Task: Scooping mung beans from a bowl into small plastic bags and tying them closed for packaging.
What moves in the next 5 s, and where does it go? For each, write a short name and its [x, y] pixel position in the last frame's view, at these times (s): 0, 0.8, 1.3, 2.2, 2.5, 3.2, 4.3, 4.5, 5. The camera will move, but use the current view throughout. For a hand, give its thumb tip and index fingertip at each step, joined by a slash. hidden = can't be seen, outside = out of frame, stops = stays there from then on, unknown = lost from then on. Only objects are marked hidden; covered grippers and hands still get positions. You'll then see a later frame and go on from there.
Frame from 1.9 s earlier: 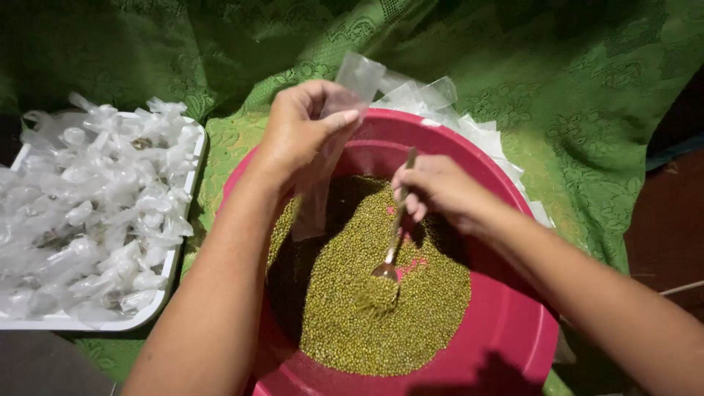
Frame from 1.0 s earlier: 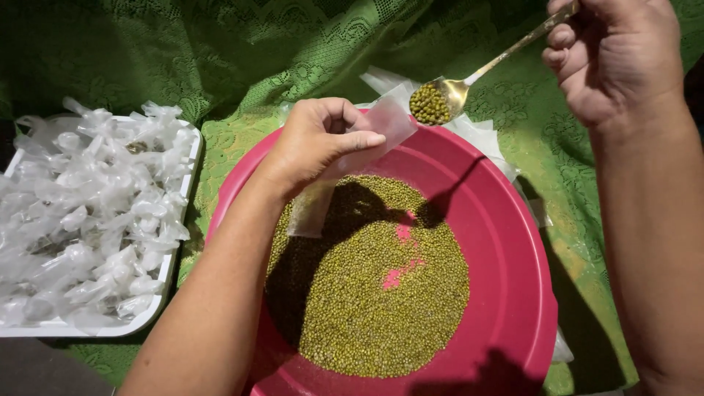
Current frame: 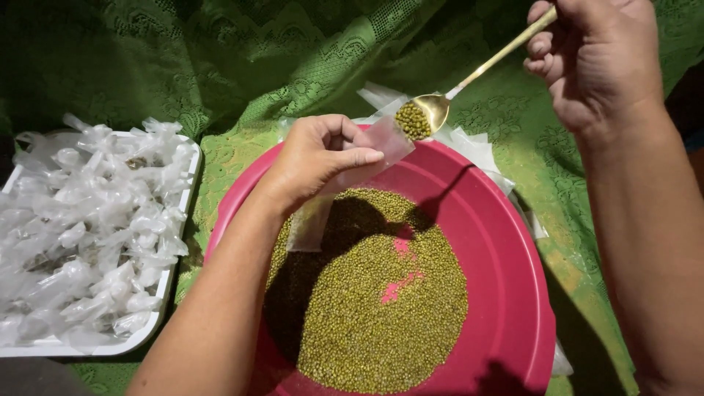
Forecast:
gold metal spoon: [473, 78] [476, 80] [445, 70] [461, 153] [478, 71] [416, 163] [365, 221] stops
small clear plastic bag: [341, 178] [342, 180] [343, 180] [339, 180] [342, 182] [339, 172] [387, 116] [387, 130] [411, 138]
left hand: [380, 160]/[367, 149] [378, 160]/[378, 152] [378, 156]/[374, 151] [373, 159]/[371, 142] [374, 162]/[379, 142] [369, 146]/[368, 118] [378, 150]/[395, 135] [380, 148]/[393, 136] [404, 164]/[415, 175]
right hand: [546, 2]/[551, 12] outside/[567, 8] outside/[536, 33] [508, 91]/[498, 103] [575, 5]/[574, 5] [443, 105]/[440, 108] [433, 28]/[440, 26] [425, 71]/[430, 71] [459, 72]/[465, 85]

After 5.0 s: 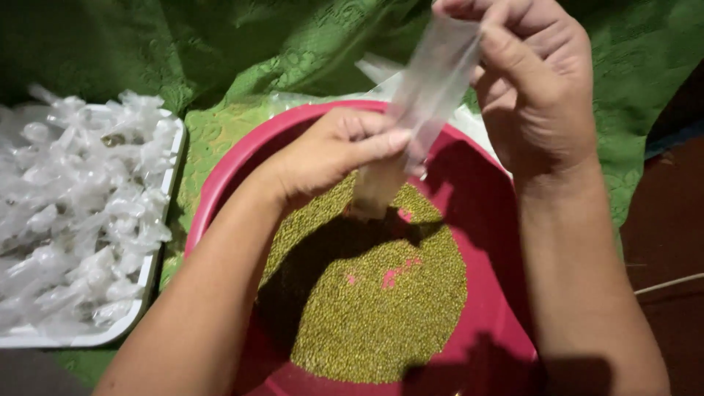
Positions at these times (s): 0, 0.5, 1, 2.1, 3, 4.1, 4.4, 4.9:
small clear plastic bag: [416, 116] [411, 110] [426, 101] [367, 116] [347, 113] [371, 118] [378, 128] [364, 115]
left hand: [407, 145]/[419, 158] [389, 107]/[392, 144] [399, 122]/[374, 144] [372, 98]/[362, 122] [348, 106]/[352, 109] [378, 118]/[381, 116] [384, 140]/[380, 122] [350, 140]/[361, 139]
right hand: [476, 36]/[482, 52] [377, 86]/[369, 97] [502, 16]/[479, 62] [402, 67]/[392, 105] [351, 148]/[355, 128] [383, 109]/[374, 115] [388, 104]/[381, 115] [393, 100]/[393, 113]

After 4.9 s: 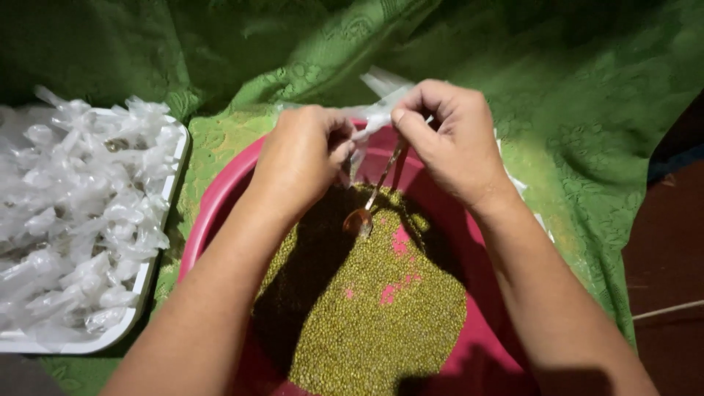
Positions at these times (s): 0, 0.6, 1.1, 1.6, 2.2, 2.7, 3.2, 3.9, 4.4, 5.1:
gold metal spoon: [382, 179] [382, 179] [382, 179] [382, 179] [382, 179] [381, 180] [406, 165] [487, 63] [481, 62] [474, 111]
small clear plastic bag: [366, 126] [104, 41] hidden hidden hidden hidden hidden hidden hidden hidden
small clear plastic bag: hidden hidden [469, 114] [399, 181] [349, 205] [310, 208] [311, 213] [337, 220] [344, 219] [325, 210]
left hand: [352, 151]/[362, 150] [115, 71]/[112, 58] [194, 136]/[167, 100] [399, 127]/[407, 128] [376, 141]/[358, 128] [357, 161]/[343, 142] [361, 173]/[351, 141] [392, 189]/[389, 148] [396, 185]/[393, 141] [375, 162]/[377, 131]
right hand: [396, 114]/[395, 126] [519, 79]/[512, 78] [455, 92]/[455, 88] [417, 237]/[413, 238] [390, 311]/[382, 302] [375, 157]/[374, 167] [410, 134]/[403, 146] [525, 7]/[513, 28] [519, 3]/[505, 24] [486, 62]/[476, 84]

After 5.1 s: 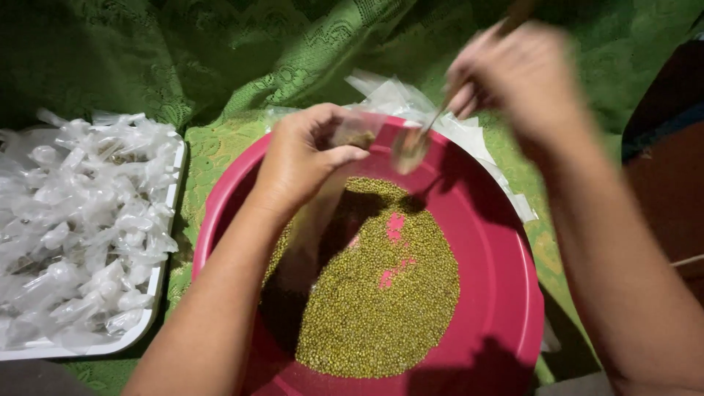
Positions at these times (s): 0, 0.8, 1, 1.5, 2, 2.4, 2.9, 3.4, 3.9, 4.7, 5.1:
gold metal spoon: [445, 105] [442, 107] [451, 47] [442, 76] [397, 143] stops
small clear plastic bag: [322, 204] [316, 205] [322, 204] [322, 190] [331, 195] [358, 158] [390, 114] [404, 130] [401, 127] [343, 142] [337, 158]
left hand: [364, 156]/[364, 127] [364, 165]/[363, 132] [372, 163]/[369, 128] [355, 130]/[344, 102] [367, 157]/[365, 122] [381, 168]/[373, 112] [382, 148]/[386, 171] [385, 140]/[375, 169] [382, 150]/[374, 177] [337, 116]/[329, 118] [357, 135]/[358, 132]
right hand: [455, 58]/[448, 79] [469, 66]/[451, 90] outside/[490, 7] [454, 31]/[449, 63] [426, 85]/[438, 38] [380, 91]/[386, 89] [346, 142]/[336, 131] [435, 67]/[426, 108] [431, 98]/[402, 100] [362, 168]/[369, 169] [357, 159]/[360, 156]

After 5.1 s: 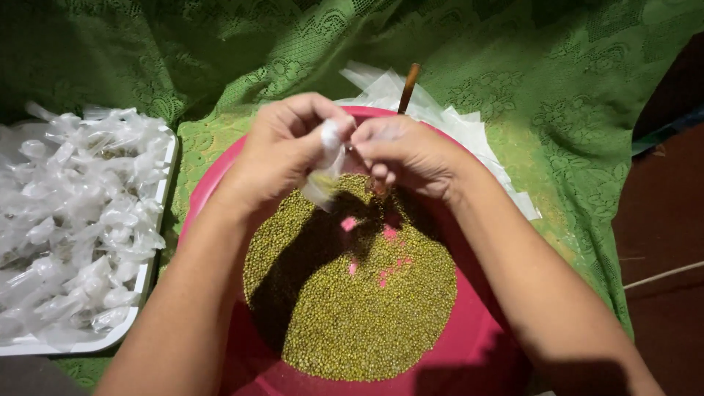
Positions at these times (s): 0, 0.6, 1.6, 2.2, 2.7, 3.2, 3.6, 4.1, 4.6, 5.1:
gold metal spoon: [401, 110] [401, 110] [401, 110] [401, 110] [401, 110] [401, 110] [401, 110] [401, 110] [401, 110] [377, 132]
small clear plastic bag: [329, 154] [346, 131] [347, 145] [283, 89] hidden hidden hidden hidden hidden hidden
small clear plastic bag: hidden hidden hidden hidden hidden [500, 144] [510, 92] [434, 76] [338, 164] [323, 186]
left hand: [349, 130]/[350, 127] [356, 133]/[360, 120] [348, 121]/[349, 134] [271, 104]/[271, 90] unknown
right hand: [352, 156]/[354, 152] [385, 96]/[391, 91] [350, 128]/[346, 116] [386, 91]/[394, 84] [490, 118]/[486, 107] [487, 103]/[486, 100] [512, 23]/[524, 24] [475, 67]/[442, 51] [370, 239]/[356, 238] [384, 105]/[385, 69]

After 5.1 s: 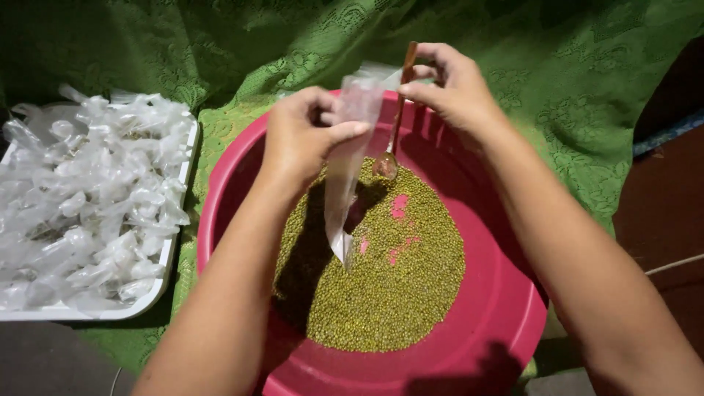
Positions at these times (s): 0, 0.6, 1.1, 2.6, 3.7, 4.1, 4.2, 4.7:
gold metal spoon: [398, 114] [411, 130] [373, 135] [482, 68] [487, 66] [394, 162] [373, 181] [405, 159]
small clear plastic bag: [345, 165] [351, 167] [339, 157] [351, 197] [340, 190] [327, 162] [326, 163] [327, 189]
left hand: [367, 128]/[347, 117] [370, 120]/[374, 124] [366, 120]/[330, 120] [391, 174]/[388, 144] [384, 152]/[378, 137] [331, 108]/[345, 92] [324, 107]/[339, 90] [370, 137]/[370, 119]
right hand: [403, 92]/[405, 57] [427, 86]/[420, 92] [385, 113]/[379, 116] [564, 9]/[549, 17] [595, 3]/[567, 16] [406, 103]/[400, 112] [380, 132]/[371, 139] [419, 90]/[421, 99]

